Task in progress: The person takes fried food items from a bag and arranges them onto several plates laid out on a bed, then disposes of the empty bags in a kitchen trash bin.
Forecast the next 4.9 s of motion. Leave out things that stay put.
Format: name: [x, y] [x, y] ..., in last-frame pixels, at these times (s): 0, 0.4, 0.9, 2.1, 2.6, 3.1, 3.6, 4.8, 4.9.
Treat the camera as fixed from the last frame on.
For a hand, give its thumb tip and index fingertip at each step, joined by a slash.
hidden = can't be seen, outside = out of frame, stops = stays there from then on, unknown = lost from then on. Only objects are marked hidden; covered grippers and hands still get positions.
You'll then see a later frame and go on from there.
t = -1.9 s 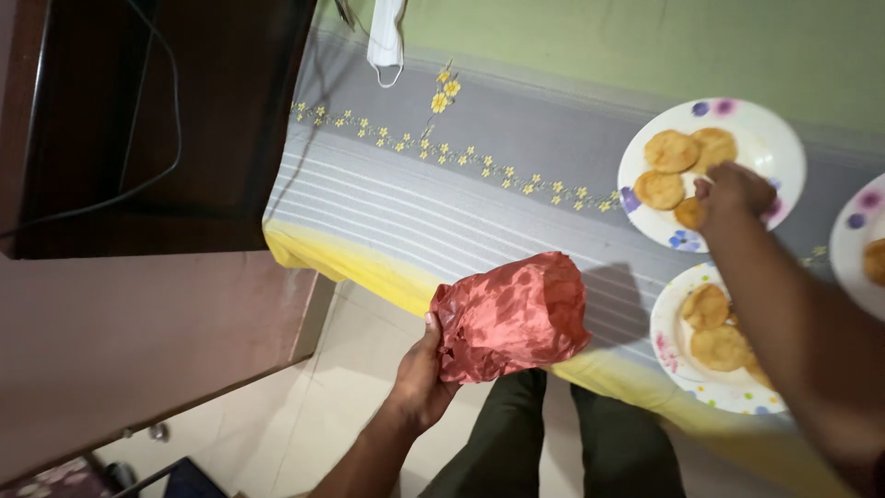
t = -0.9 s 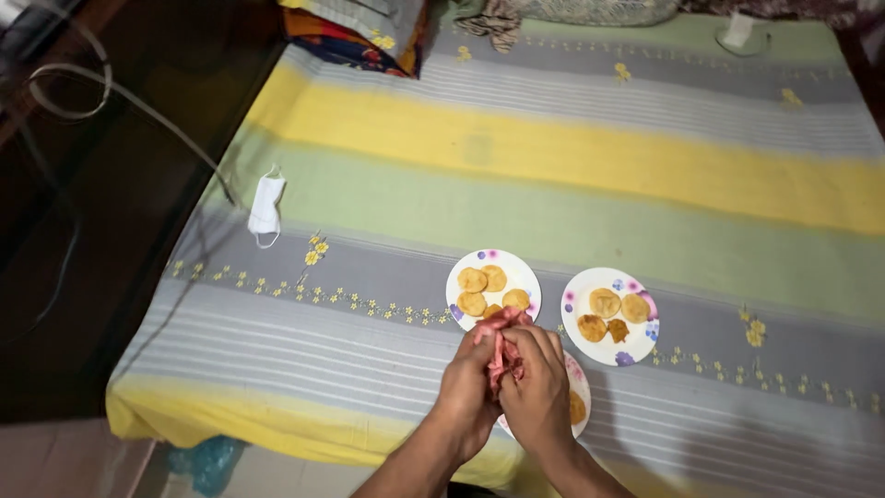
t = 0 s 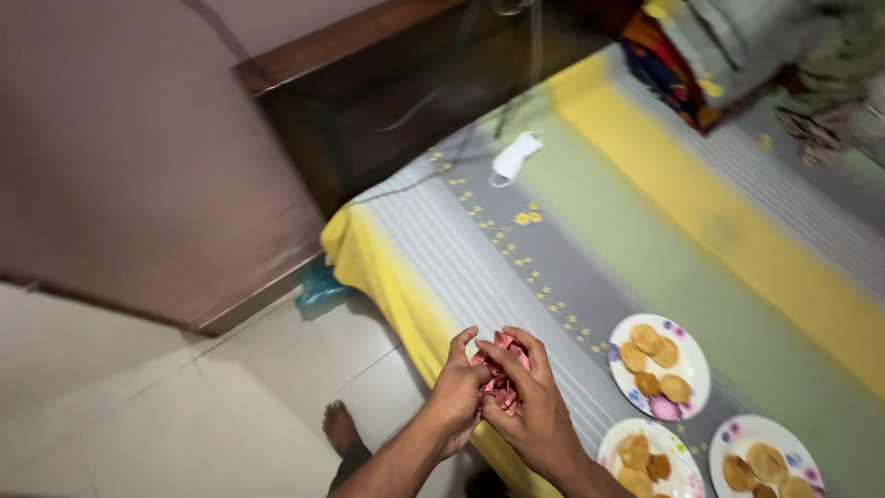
red patterned paper bag: [502, 372] [349, 372] [331, 325] [313, 274] [519, 287] [837, 437] [783, 455] [392, 364] [343, 355]
blue plastic bag: [321, 288] [321, 288] [321, 288] [352, 237] [515, 217] [726, 262] [790, 356] [433, 321] [392, 320]
left hand: [489, 373]/[473, 332] [330, 377]/[338, 368] [331, 302]/[319, 275] [277, 271]/[317, 220] [437, 186]/[476, 166] [653, 197]/[631, 183] [857, 444]/[792, 405] [370, 282]/[379, 278] [304, 289]/[319, 268]
right hand: [485, 403]/[482, 343] [342, 382]/[343, 358] [328, 331]/[325, 316] [313, 277]/[340, 200] [502, 295]/[528, 222] outside [783, 408]/[771, 396] [440, 339]/[436, 319] [378, 325]/[370, 309]

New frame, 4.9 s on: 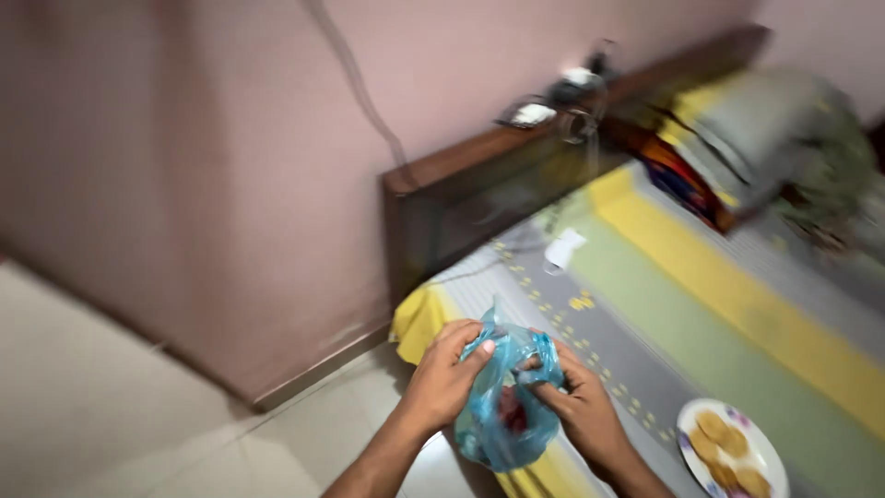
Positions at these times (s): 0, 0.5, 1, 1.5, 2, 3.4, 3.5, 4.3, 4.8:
blue plastic bag: [507, 390] [263, 424] [52, 460] outside outside [8, 88] [25, 78] outside outside
left hand: [494, 349]/[489, 334] [200, 427]/[207, 411] outside outside outside outside outside outside outside
right hand: [532, 385]/[523, 372] [235, 427]/[226, 410] outside outside outside outside outside outside outside

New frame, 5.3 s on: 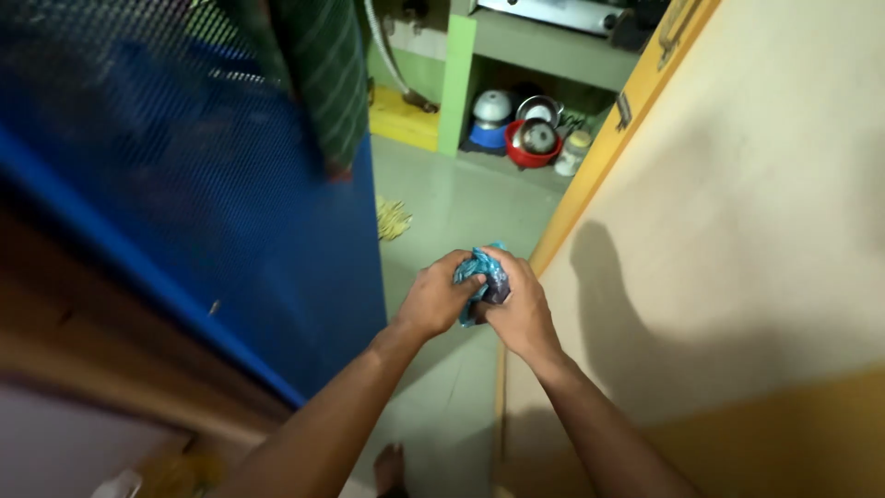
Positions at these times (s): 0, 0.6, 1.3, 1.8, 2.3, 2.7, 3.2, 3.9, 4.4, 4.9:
blue plastic bag: [481, 282] [508, 132] [449, 53] [384, 46] [365, 38] [357, 15] [352, 11] [351, 10] [347, 20] [343, 22]
left hand: [481, 281]/[472, 259] [509, 130]/[499, 115] [446, 57]/[438, 51] [396, 53]/[369, 39] [360, 37]/[353, 39] [352, 8]/outside [353, 12]/[342, 9] [354, 11]/[347, 11] [351, 19]/[344, 18] [347, 23]/[337, 16]
right hand: [481, 312]/[484, 253] [512, 139]/[516, 118] [451, 70]/[455, 40] [393, 53]/[379, 43] [371, 42]/[359, 28] [368, 28]/[360, 22] [363, 17]/[348, 10] [353, 8]/[350, 13] [352, 22]/[348, 24] [347, 26]/[343, 27]

